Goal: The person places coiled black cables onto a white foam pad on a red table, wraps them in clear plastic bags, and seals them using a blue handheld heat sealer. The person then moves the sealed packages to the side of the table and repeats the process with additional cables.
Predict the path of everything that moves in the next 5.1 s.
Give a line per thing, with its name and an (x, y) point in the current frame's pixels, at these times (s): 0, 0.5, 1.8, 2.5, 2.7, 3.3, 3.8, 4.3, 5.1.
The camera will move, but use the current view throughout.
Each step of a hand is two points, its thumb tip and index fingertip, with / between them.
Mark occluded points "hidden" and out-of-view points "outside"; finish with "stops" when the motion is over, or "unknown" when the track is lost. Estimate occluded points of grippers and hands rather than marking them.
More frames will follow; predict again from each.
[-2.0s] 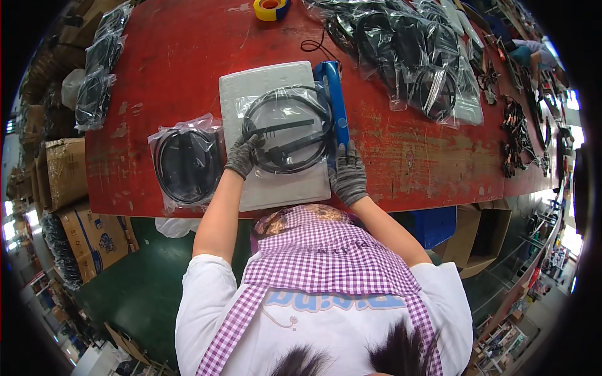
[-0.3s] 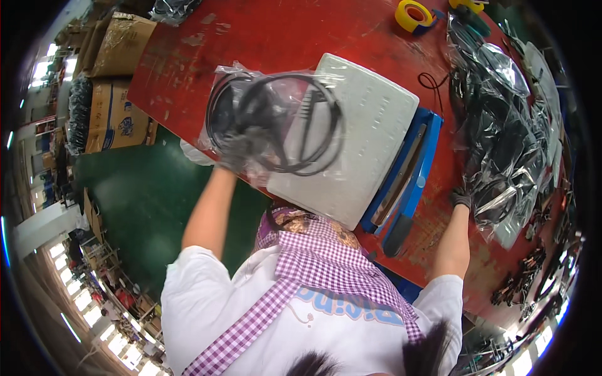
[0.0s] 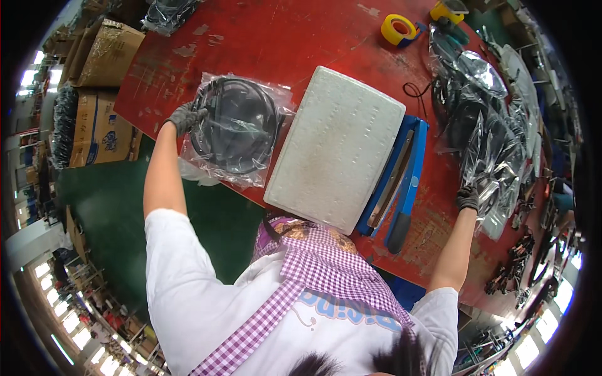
blue heat sealer: (403, 183) (403, 183) (405, 164) (401, 169) (400, 172) (404, 180) (412, 166) stops
bagged black cable coil: (484, 155) (467, 155) (351, 155) (353, 155) (355, 157) (353, 160) (315, 188) (230, 125) (241, 122)
left hand: (205, 116)/(206, 113) (260, 119)/(263, 109) (325, 144)/(331, 138) (329, 132)/(332, 134) (329, 134)/(332, 136) (328, 143)/(330, 144) (279, 207)/(283, 188) (215, 162)/(209, 148) (220, 139)/(232, 138)
right hand: (475, 179)/(473, 186) (530, 194)/(518, 211) (376, 216)/(403, 202) (376, 217)/(390, 206) (378, 216)/(390, 206) (408, 229)/(410, 221) (337, 201)/(339, 199) (261, 131)/(287, 117) (271, 95)/(270, 103)

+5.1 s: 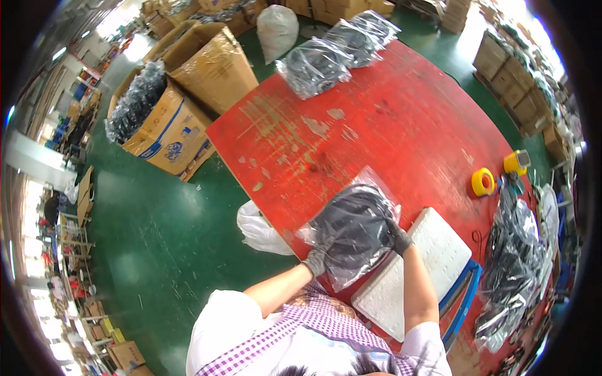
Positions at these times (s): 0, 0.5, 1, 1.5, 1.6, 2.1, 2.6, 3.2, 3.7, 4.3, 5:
bagged black cable coil: (353, 228) (312, 193) (265, 117) (271, 91) stops
stack of bagged cables: (353, 231) (312, 196) (265, 120) (272, 93) stops
bagged black cable coil: (494, 324) (494, 324) (494, 324) (494, 324) (494, 324) (494, 324) (494, 324) (485, 319) (498, 324) (463, 346) (440, 295)
left hand: (333, 238)/(340, 239) (285, 202)/(295, 202) (242, 122)/(255, 124) (247, 98)/(257, 99) (242, 113)/(251, 110) (337, 220)/(337, 217) (382, 284)/(392, 278) (364, 309)/(363, 299) (374, 308)/(371, 299) (430, 316)/(432, 319) (432, 262)/(427, 264)
right hand: (389, 218)/(385, 224) (344, 180)/(340, 181) (292, 114)/(301, 118) (341, 164)/(342, 165) (352, 187)/(353, 185) (356, 246)/(365, 240) (460, 357)/(457, 352) (473, 346)/(467, 343) (505, 337)/(502, 335) (484, 365)/(489, 357) (431, 335)/(430, 332)

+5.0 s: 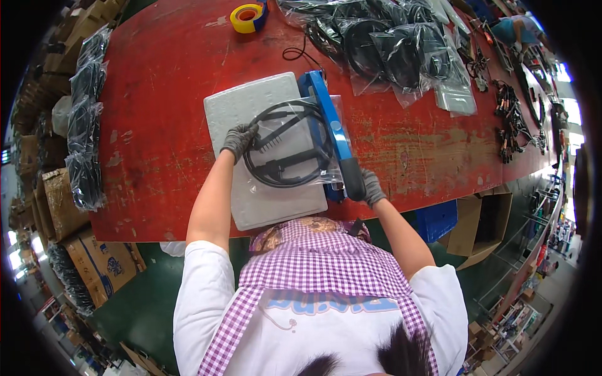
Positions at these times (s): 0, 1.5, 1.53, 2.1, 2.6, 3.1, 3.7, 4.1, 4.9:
bagged black cable coil: (288, 144) (277, 140) (277, 140) (273, 147) (183, 189) (188, 192) stops
bagged black cable coil: (403, 58) (403, 58) (403, 58) (408, 81) (405, 87) (385, 112) (294, 181) (279, 145) (277, 145)
left hand: (258, 127)/(257, 133) (247, 157)/(244, 159) (247, 156)/(244, 159) (239, 172)/(239, 167) (190, 216)/(190, 215) (240, 189)/(254, 186) (254, 168)/(258, 160) (244, 139)/(245, 134) (269, 185)/(271, 188)
right hand: (351, 173)/(349, 170) (330, 180)/(337, 162) (330, 180)/(336, 162) (412, 124)/(410, 130) (423, 107)/(422, 113) (439, 120)/(450, 101) (349, 201)/(350, 205) (342, 161)/(351, 150) (334, 181)/(336, 163)

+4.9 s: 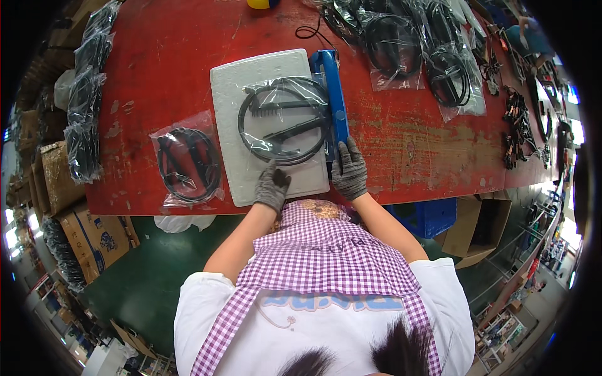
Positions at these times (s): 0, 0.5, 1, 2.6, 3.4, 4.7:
blue heat sealer: (334, 105) (334, 107) (338, 108) (342, 116) (342, 116) (334, 104)
bagged black cable coil: (284, 120) (284, 119) (288, 117) (187, 164) stops
bagged black cable coil: (393, 47) (393, 47) (393, 47) (284, 78) (295, 125) (288, 122)
left hand: (271, 162)/(273, 164) (292, 147)/(295, 149) (294, 144)/(296, 147) (210, 149)/(235, 148) (262, 116)/(263, 113) (262, 144)/(255, 147)
right hand: (339, 162)/(343, 143) (339, 161)/(344, 144) (344, 159)/(351, 139) (435, 15)/(431, 32) (363, 149)/(365, 147) (340, 162)/(343, 144)

